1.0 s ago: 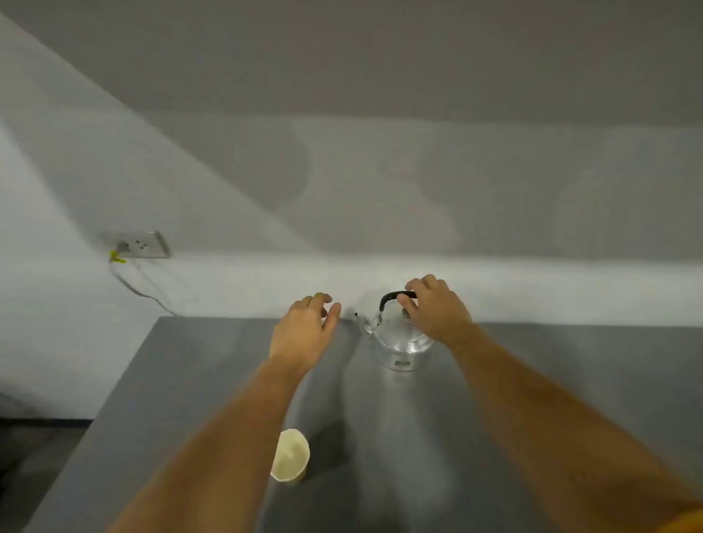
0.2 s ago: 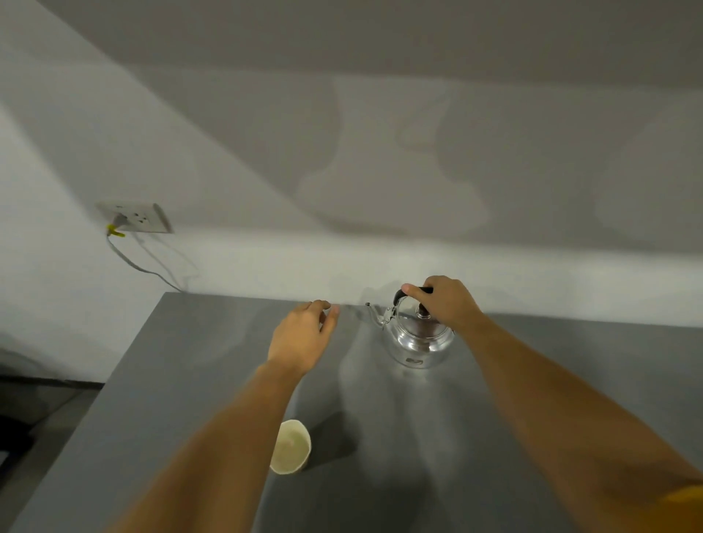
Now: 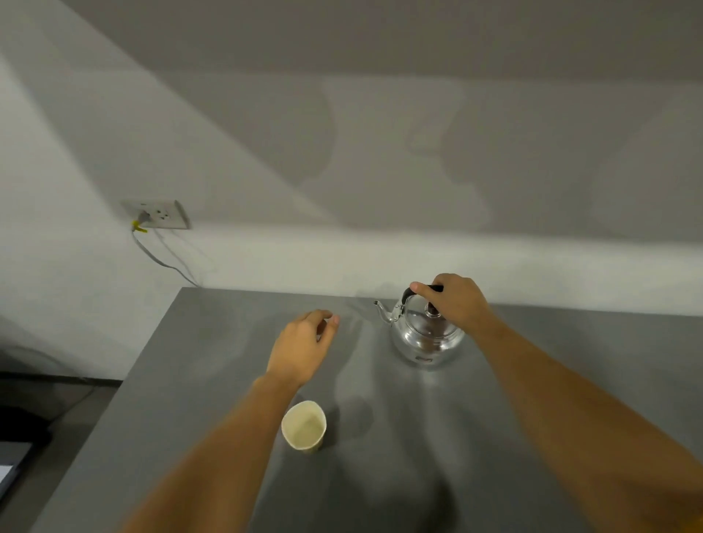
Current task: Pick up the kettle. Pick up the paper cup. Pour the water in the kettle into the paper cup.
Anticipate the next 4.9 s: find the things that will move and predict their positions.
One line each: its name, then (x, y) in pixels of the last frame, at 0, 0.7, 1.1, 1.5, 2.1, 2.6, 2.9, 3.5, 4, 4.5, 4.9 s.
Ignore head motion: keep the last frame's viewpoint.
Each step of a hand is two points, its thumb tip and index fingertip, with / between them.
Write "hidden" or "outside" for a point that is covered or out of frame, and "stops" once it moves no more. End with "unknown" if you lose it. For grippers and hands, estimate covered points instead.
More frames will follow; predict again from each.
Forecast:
silver kettle with black handle: (426, 331) (392, 427) (376, 456) (374, 456) (372, 440) (372, 429) (372, 427) (372, 427) (372, 423) stops
paper cup: (304, 428) (301, 427) (301, 429) (301, 430) (298, 431) (297, 432) (295, 433) (292, 433) (292, 434) stops
left hand: (334, 317)/(331, 319) (320, 461)/(299, 404) (322, 454)/(305, 416) stops
right hand: (413, 282)/(435, 302) (382, 364)/(412, 384) (350, 398)/(394, 416) (327, 399)/(375, 410) (314, 399)/(349, 404) (310, 397)/(339, 403) (309, 396)/(336, 402) (306, 398)/(332, 401) (300, 397)/(327, 399) (296, 397)/(322, 398) (297, 397)/(321, 399)

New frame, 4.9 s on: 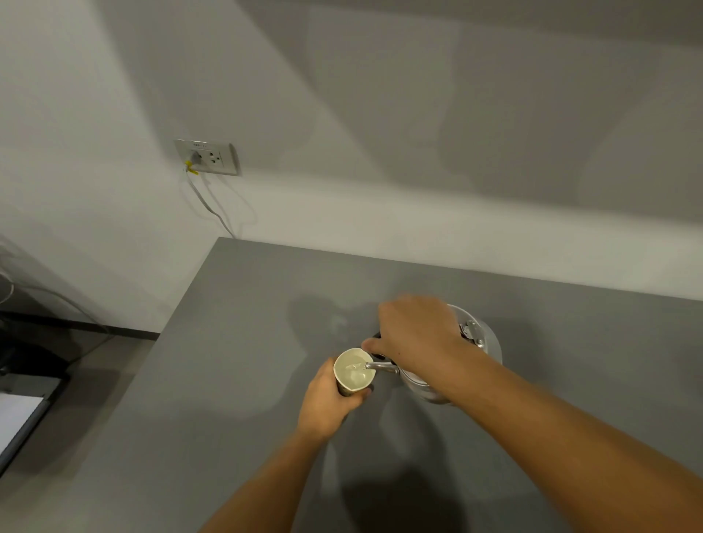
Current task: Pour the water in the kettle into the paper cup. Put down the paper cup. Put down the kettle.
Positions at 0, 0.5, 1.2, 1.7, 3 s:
silver kettle with black handle: (448, 357) (448, 357) (449, 383) (504, 348) (473, 273)
paper cup: (354, 371) (353, 372) (359, 377) (411, 336) (411, 336)
left hand: (372, 393)/(355, 363) (373, 392)/(357, 363) (374, 397)/(354, 356) (382, 308)/(385, 313) (386, 260)/(385, 273)
right hand: (366, 336)/(397, 336) (367, 336)/(396, 337) (406, 341)/(444, 354) (486, 293)/(533, 316) (483, 226)/(488, 247)

